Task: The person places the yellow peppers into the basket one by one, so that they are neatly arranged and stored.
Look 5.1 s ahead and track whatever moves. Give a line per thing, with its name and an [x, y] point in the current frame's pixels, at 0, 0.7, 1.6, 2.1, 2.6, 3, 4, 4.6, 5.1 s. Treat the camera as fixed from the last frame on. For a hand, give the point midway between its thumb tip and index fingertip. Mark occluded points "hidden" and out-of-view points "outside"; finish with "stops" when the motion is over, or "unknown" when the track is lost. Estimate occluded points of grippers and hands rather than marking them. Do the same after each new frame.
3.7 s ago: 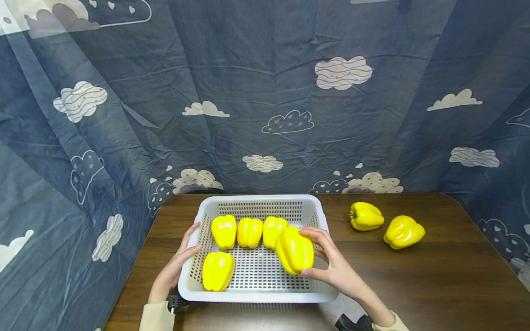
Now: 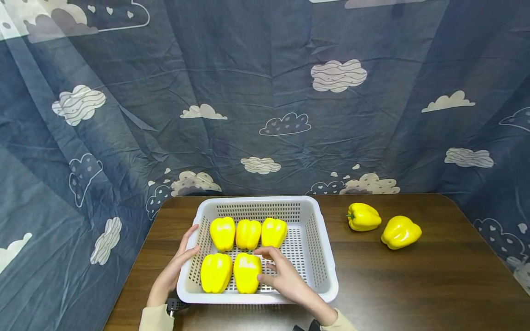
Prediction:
right hand: [264, 262] [293, 247] [333, 237] [360, 234] [380, 234] [395, 233] [410, 230] [400, 234] [399, 236]

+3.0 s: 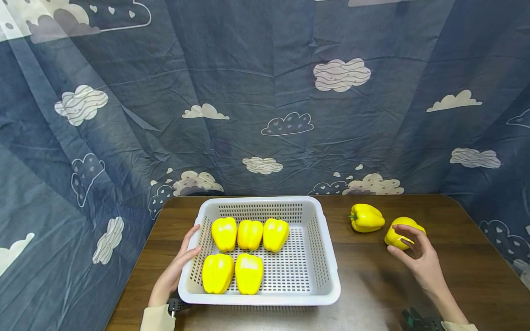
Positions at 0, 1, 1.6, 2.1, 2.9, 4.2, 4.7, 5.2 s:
yellow bell pepper: [404, 234] [404, 234] [400, 240] [400, 241] [388, 237] [337, 237] [324, 241] [310, 247]
right hand: [399, 235] [414, 232] [404, 236] [403, 237] [394, 235] [347, 236] [332, 241] [317, 247]

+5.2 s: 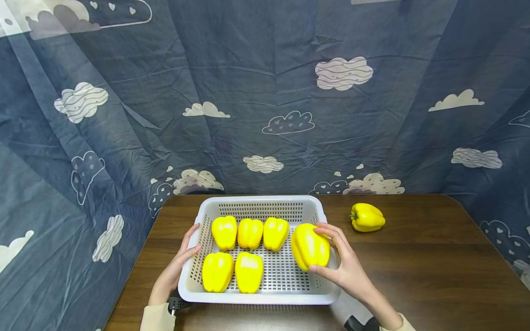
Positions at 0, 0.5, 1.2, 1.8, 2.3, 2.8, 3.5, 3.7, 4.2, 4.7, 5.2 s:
yellow bell pepper: [311, 246] [297, 255] [285, 261] [280, 268] [279, 270] stops
right hand: [318, 246] [303, 254] [290, 260] [285, 268] [284, 270] [283, 272] [286, 265] [291, 260] [307, 248] [325, 237] [349, 229]

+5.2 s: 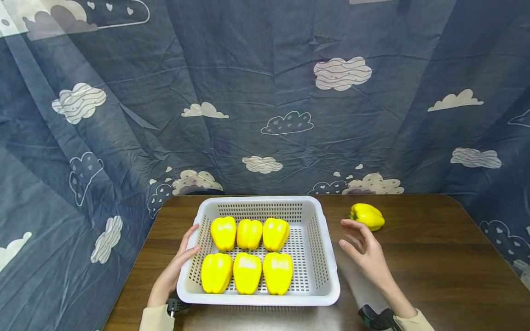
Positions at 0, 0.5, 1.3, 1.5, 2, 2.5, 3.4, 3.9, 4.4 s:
right hand: [349, 230] [366, 226] [378, 221] [378, 221] [376, 225] [370, 231] [373, 225] [371, 219] [369, 219]

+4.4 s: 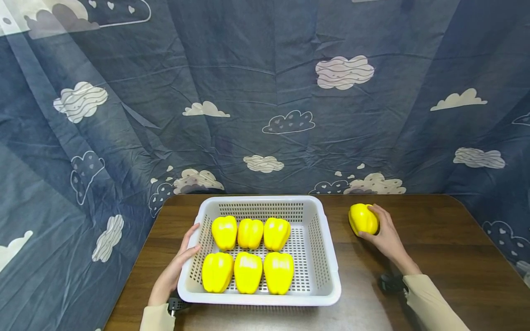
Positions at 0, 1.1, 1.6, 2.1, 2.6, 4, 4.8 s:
yellow bell pepper: [364, 220] [365, 222] [362, 222] [353, 223] [339, 225] [308, 241] [303, 245]
right hand: [370, 219] [374, 221] [371, 222] [362, 223] [349, 225] [314, 241] [308, 246]

